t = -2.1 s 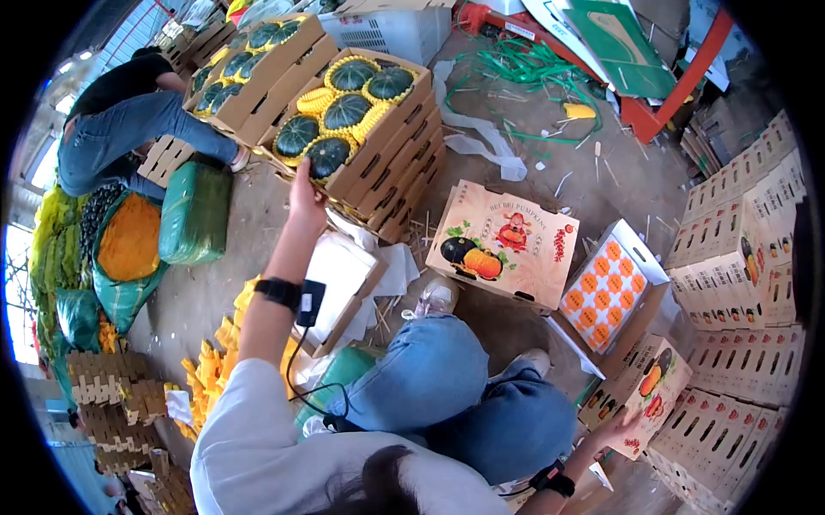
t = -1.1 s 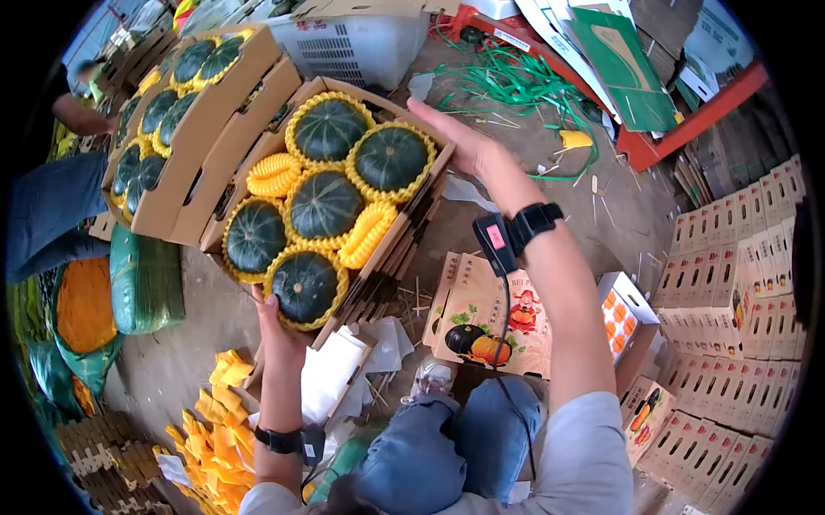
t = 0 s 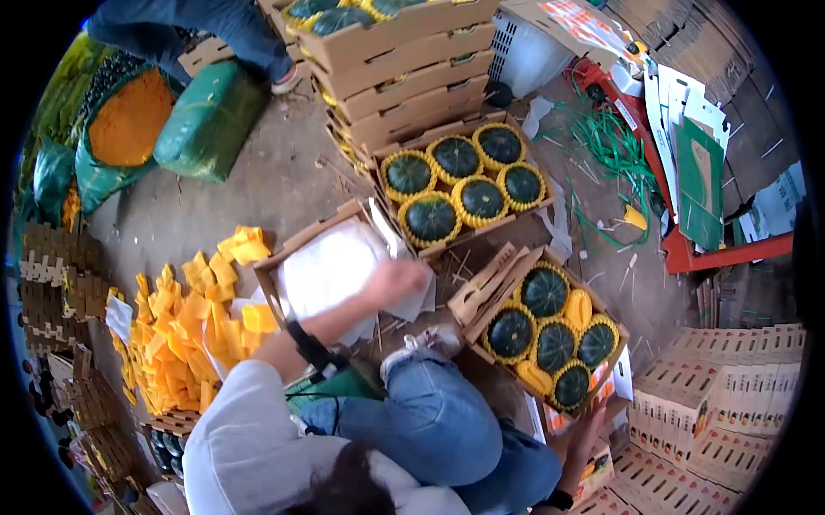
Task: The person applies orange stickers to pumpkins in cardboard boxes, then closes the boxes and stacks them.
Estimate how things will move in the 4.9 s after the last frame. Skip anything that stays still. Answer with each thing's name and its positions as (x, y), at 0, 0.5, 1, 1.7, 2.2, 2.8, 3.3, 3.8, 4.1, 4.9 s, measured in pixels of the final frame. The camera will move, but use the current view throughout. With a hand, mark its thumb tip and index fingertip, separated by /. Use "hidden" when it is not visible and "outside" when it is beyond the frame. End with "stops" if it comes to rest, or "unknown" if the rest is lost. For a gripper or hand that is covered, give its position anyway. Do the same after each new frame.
short stack of pumpkin trays: (462, 184) (462, 184) (462, 185) (506, 185) (596, 214) (607, 219) (587, 214) (584, 234) (597, 246) (605, 242)
cardboard box of white paper sheets: (329, 270) (338, 274) (305, 304) stops
left hand: (418, 272)/(418, 282) (371, 233)/(367, 230) (367, 199)/(372, 202) (432, 186)/(442, 193) (535, 183)/(535, 192) (526, 202)/(521, 202) (431, 223)/(426, 227) (399, 250)/(398, 255) (389, 248)/(388, 256) (340, 159)/(349, 161)
right hand: (604, 410)/(601, 396) (605, 478)/(606, 471) (619, 444)/(613, 438) (676, 374)/(671, 371) (639, 324)/(637, 317) (634, 300)/(635, 297) (590, 280)/(593, 276) (594, 292)/(593, 290) (601, 299)/(595, 298) unknown

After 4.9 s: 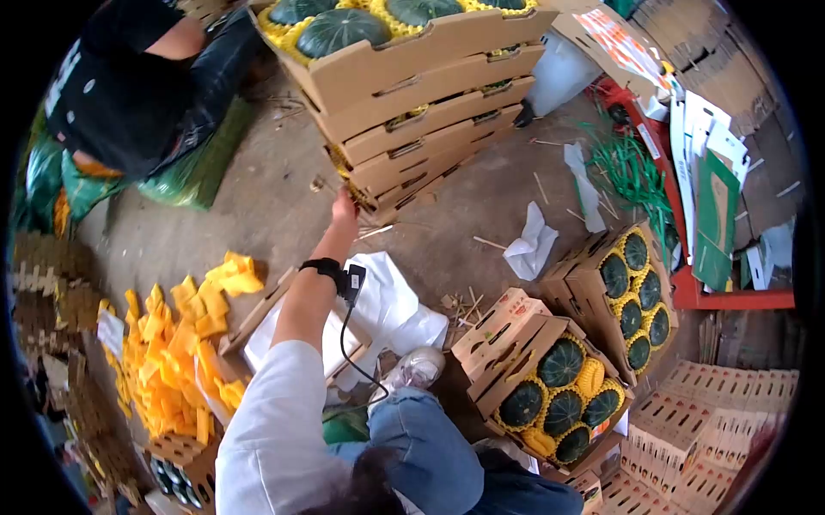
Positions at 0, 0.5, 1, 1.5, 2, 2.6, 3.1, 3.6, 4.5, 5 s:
tall stack of pumpkin trays: (406, 90) (371, 105) (374, 87) (372, 84) (427, 117) (523, 158) (518, 150) (549, 163) stops
left hand: (340, 184)/(350, 185) (332, 169)/(343, 168) (321, 187)/(334, 188) (313, 200)/(328, 202) (331, 214)/(347, 217) (351, 237)/(367, 241) (393, 237)/(408, 242) (426, 233)/(440, 228) (535, 386)/(531, 353) (533, 361)/(533, 341)

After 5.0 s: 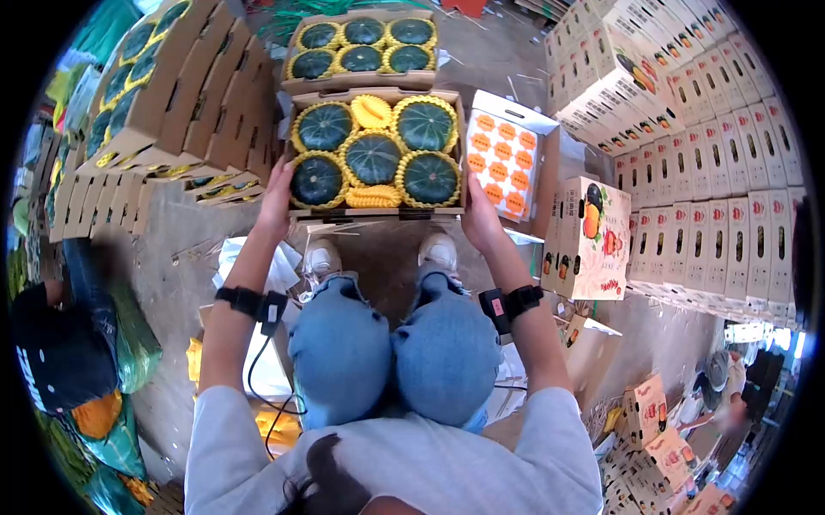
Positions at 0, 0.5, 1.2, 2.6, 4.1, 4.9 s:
sheet of orange stickers: (501, 165) (502, 164) (507, 159) (412, 240) (396, 241) (377, 213)
left hand: (281, 169)/(284, 160) (266, 232)/(265, 221) (231, 249)/(237, 238) (357, 274)/(346, 253) (315, 201)/(315, 174) (331, 122)/(335, 123)
right hand: (474, 177)/(458, 169) (513, 191)/(528, 192) (535, 186)/(536, 180) (487, 221)/(466, 223) (452, 242)/(446, 242) (433, 236)/(425, 227)

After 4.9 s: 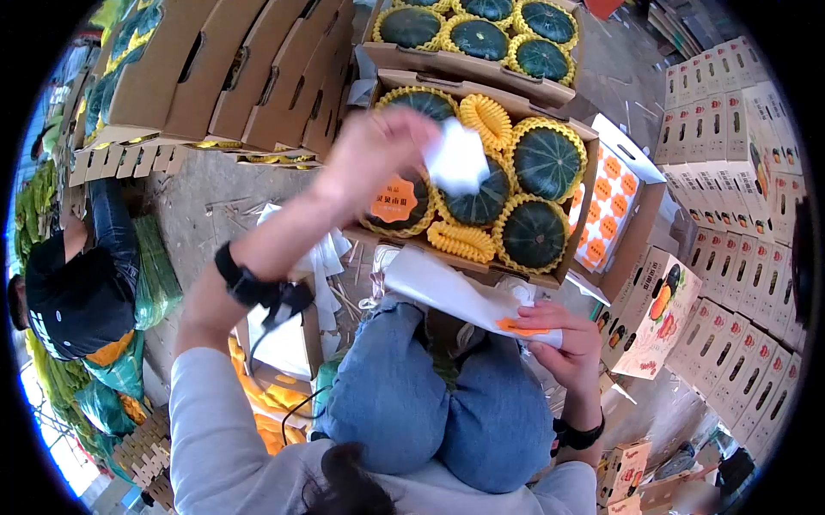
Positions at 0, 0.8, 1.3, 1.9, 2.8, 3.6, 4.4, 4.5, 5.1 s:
sheet of orange stickers: (470, 299) (492, 308) (506, 318) (531, 331) (557, 318) (583, 339) (568, 292) (562, 284) (622, 231)
orange flower-shaped sticker: (455, 157) (417, 120) stops
orange flower-shaped sticker: hidden hidden hidden hidden (556, 318) (568, 336) (597, 212) (592, 205) (567, 172)
left hand: (436, 144)/(441, 141) (475, 204)/(484, 131) (477, 190)/(494, 181) (488, 241)/(499, 178) (543, 231)/(543, 226) (564, 323)/(563, 305) (586, 201)/(579, 187) (573, 164)/(563, 147) (550, 194)/(586, 162)
right hand: (525, 345)/(521, 333) (554, 316)/(549, 308) (530, 358)/(549, 365) (609, 351)/(592, 340) (589, 334)/(583, 325) (600, 350)/(600, 343) (618, 304)/(611, 295) (619, 301)/(610, 289) (595, 340)/(616, 337)

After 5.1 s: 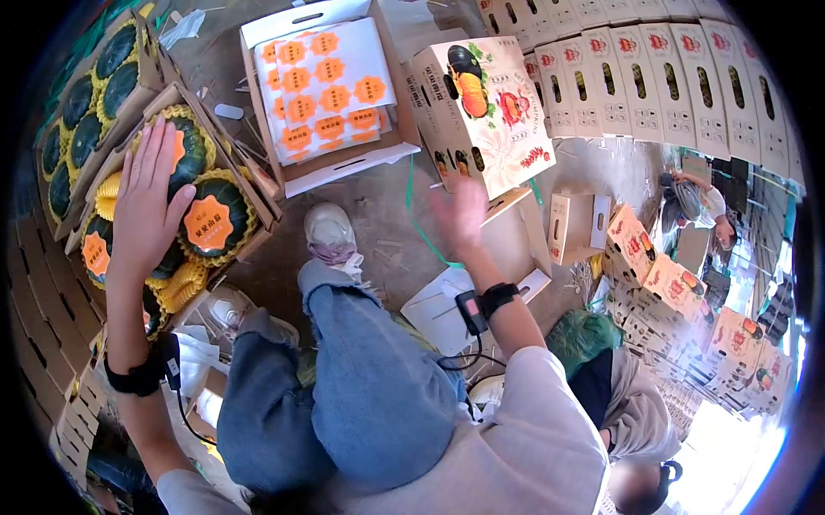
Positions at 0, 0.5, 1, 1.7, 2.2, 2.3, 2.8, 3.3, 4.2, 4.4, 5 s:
printed pumpkin box lid: (509, 238) (549, 263) (669, 258) (108, 263) (111, 266) (122, 259) (120, 258) (94, 260) (114, 273) (130, 277) (140, 274)
left hand: (179, 181)/(170, 123) (158, 248)/(145, 195) (143, 378)/(75, 300) (124, 357)/(95, 332) (118, 391)/(116, 333) (122, 393)/(121, 334) (121, 363)/(113, 324) (53, 283)/(75, 251) (76, 301)/(81, 272) (89, 314)/(92, 289) (150, 391)/(160, 354)
right hand: (434, 194)/(451, 171) (534, 241)/(532, 237) (668, 386)/(666, 340) (251, 155)/(256, 133) (240, 196)/(255, 161) (261, 186)/(273, 160) (246, 183)/(258, 163) (212, 45)/(181, 85) (169, 119)/(178, 102) (187, 139)/(199, 113) (196, 179)/(211, 159)

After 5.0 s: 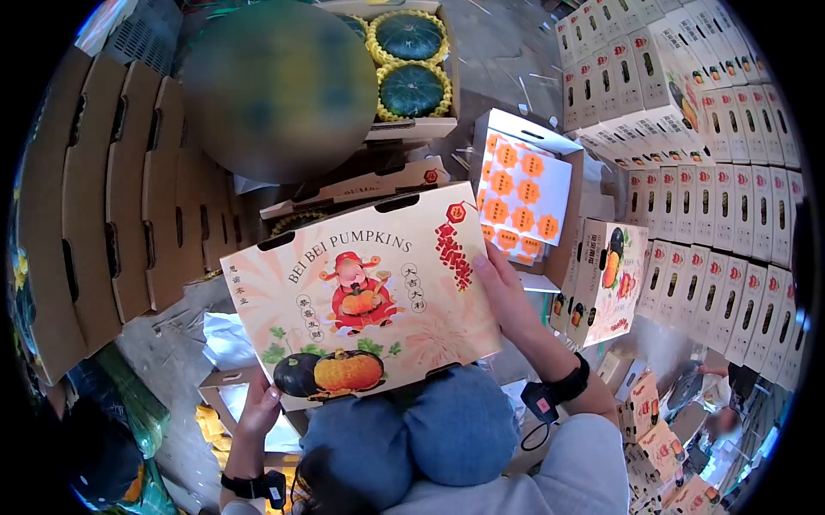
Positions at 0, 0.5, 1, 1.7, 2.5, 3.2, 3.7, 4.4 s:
sheet of orange stickers: (526, 193) (526, 193) (526, 193) (521, 196) (438, 400) (504, 310) (517, 334) (426, 355)
printed pumpkin box lid: (358, 294) (381, 288) (645, 297) (630, 291) stops
orange flower-shaped sticker: hidden hidden hidden hidden (480, 394) (372, 303) (387, 297) (385, 320)
left hand: (272, 391)/(280, 352) (208, 395)/(216, 342) (297, 363)/(283, 324) (366, 334)/(385, 303) (420, 416)/(431, 379) (373, 303)/(361, 283) (398, 337)/(396, 286) (354, 343)/(365, 331)
right hand: (472, 259)/(467, 238) (531, 318)/(524, 236) (655, 356)/(650, 331) (543, 236)/(536, 231) (501, 392)/(502, 381) (583, 302)/(567, 293) (597, 335)/(578, 325) (490, 361)/(478, 342)

